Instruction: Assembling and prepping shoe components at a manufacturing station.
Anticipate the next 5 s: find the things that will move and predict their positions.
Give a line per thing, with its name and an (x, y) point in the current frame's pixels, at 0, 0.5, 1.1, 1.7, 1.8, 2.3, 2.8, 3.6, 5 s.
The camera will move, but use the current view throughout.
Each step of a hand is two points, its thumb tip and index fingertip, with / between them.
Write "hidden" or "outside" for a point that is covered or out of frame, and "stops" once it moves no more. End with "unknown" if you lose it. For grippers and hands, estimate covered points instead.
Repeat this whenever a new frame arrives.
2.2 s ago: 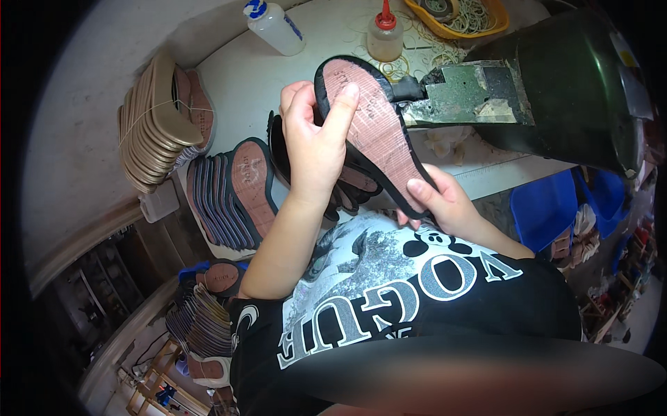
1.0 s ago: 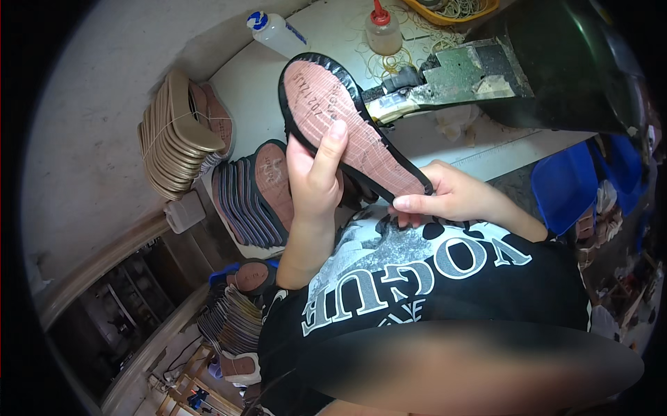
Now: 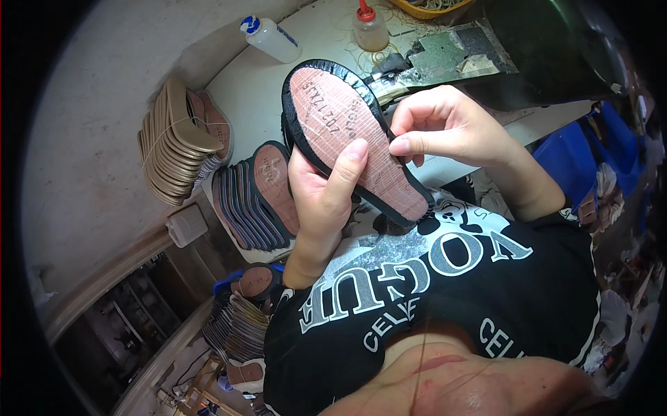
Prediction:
pink insole with black trim: (352, 138) (342, 138) (334, 130) (342, 134) (343, 134) (352, 132) (365, 157) (354, 133) (361, 135)
left hand: (357, 146)/(346, 117) (352, 141)/(337, 114) (350, 135)/(328, 111) (342, 128)/(314, 100) (345, 126)/(317, 100) (359, 126)/(331, 104) (354, 143)/(367, 124) (395, 155)/(314, 104) (360, 129)/(326, 91)
right hand: (398, 153)/(406, 150) (390, 165)/(394, 149) (392, 145)/(392, 134) (389, 144)/(387, 131) (389, 140)/(387, 127) (395, 139)/(397, 137) (390, 168)/(383, 168) (383, 147)/(387, 150) (384, 165)/(397, 169)

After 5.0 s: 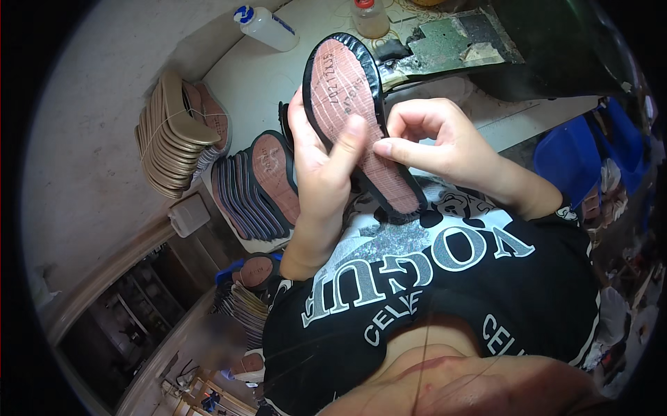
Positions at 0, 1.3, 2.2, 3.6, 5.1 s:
pink insole with black trim: (357, 123) (345, 147) (242, 190) (252, 162) (250, 161)
white glue bottle with blue cap: (268, 29) (268, 29) (268, 29) (268, 29) (242, 83)
left hand: (356, 116)/(321, 77) (337, 136)/(325, 109) (239, 193)/(216, 177) (247, 165)/(224, 155) (262, 163)/(228, 147)
right hand: (381, 154)/(396, 158) (379, 163)/(394, 157) (268, 175)/(281, 165) (245, 124)/(276, 116) (268, 80)/(217, 93)

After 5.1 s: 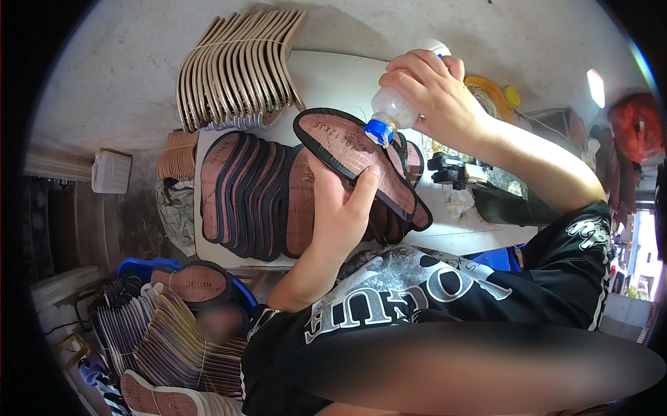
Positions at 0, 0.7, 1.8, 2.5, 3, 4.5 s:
pink insole with black trim: (356, 159) (357, 162) (354, 159) (367, 164) (406, 204) (457, 233)
white glue bottle with blue cap: (402, 99) (408, 96) (382, 80) (381, 73) stops
left hand: (372, 170)/(341, 129) (375, 173)/(347, 132) (363, 171)/(334, 133) (371, 178)/(334, 139) (412, 218)/(386, 173) (459, 258)/(440, 203)
right hand: (411, 115)/(388, 85) (414, 108)/(394, 81) (380, 82)/(399, 57) (629, 326)/(541, 236) (605, 359)/(587, 331) (476, 245)/(472, 214)

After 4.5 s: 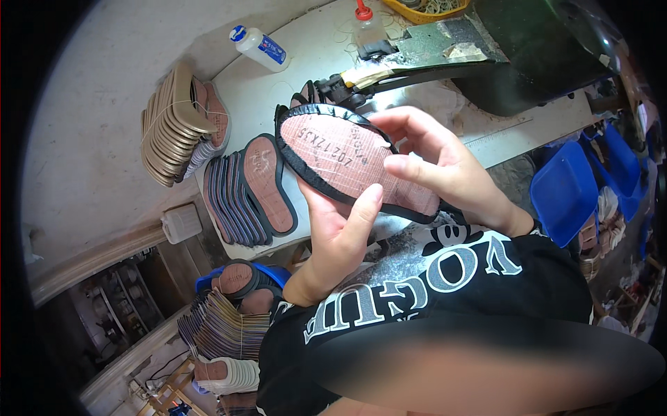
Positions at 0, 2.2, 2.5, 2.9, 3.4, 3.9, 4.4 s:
pink insole with black trim: (352, 161) (355, 168) (354, 165) (346, 165) (335, 165) (327, 168) (330, 169)
left hand: (375, 191)/(316, 138) (360, 193)/(325, 141) (361, 194)/(323, 138) (360, 194)/(321, 142) (341, 188)/(302, 139) (322, 186)/(298, 147) (325, 184)/(295, 144)
right hand: (390, 166)/(376, 126) (392, 152)/(389, 159) (389, 163)/(379, 161) (384, 167)/(379, 158) (380, 182)/(367, 156) (390, 171)/(382, 159) (388, 171)/(384, 164)

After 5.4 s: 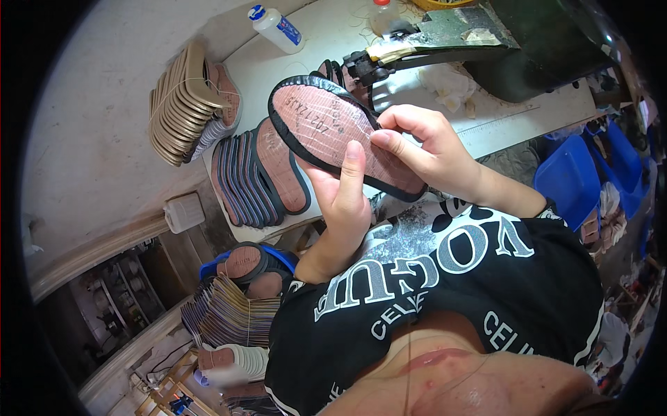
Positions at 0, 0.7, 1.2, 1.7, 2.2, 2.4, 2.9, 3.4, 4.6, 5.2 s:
pink insole with black trim: (340, 135) (361, 156) (344, 131) (336, 137) (329, 136) (332, 138) (331, 135) (328, 140) (339, 155) (338, 148)
left hand: (348, 147)/(309, 116) (331, 141)/(359, 127) (345, 133)/(321, 101) (334, 130)/(311, 107) (309, 122)/(296, 102) (324, 124)/(299, 103) (338, 125)/(306, 103) (340, 124)/(306, 108) (331, 135)/(318, 110) (340, 136)/(313, 109)
right hand: (380, 138)/(378, 137) (383, 145)/(371, 154) (378, 137)/(370, 138) (370, 136)/(363, 142) (371, 163)/(371, 143) (375, 149)/(378, 139) (378, 144)/(374, 131) (381, 143)/(377, 133) (365, 162)/(361, 161) (369, 151)/(375, 158)

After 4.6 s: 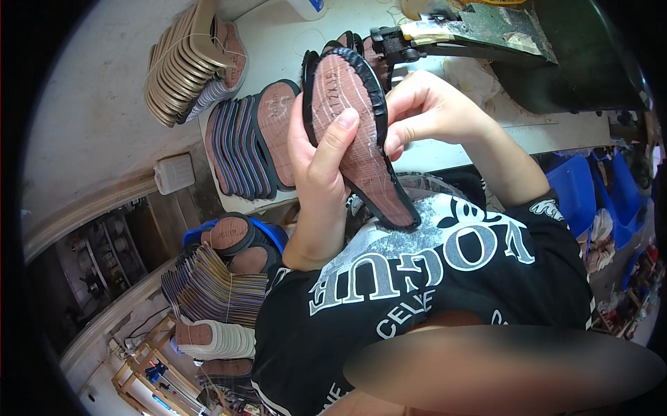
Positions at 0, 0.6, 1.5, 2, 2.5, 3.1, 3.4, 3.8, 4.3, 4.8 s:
pink insole with black trim: (354, 135) (355, 128) (344, 114) (340, 108) (320, 109) (348, 127) (331, 112) (337, 118) (330, 111) (327, 109)
left hand: (350, 112)/(337, 82) (360, 114)/(332, 79) (340, 98)/(315, 72) (351, 96)/(314, 78) (327, 103)/(278, 90) (340, 107)/(314, 75) (338, 105)/(290, 78) (328, 102)/(305, 77) (338, 99)/(290, 83) (334, 99)/(289, 80)
right hand: (383, 148)/(378, 146) (390, 137)/(393, 145) (396, 138)/(399, 128) (402, 137)/(408, 127) (387, 135)/(399, 128) (392, 153)/(385, 150) (383, 141)/(387, 132) (383, 158)/(391, 130) (394, 130)/(391, 117) (387, 130)/(396, 119)

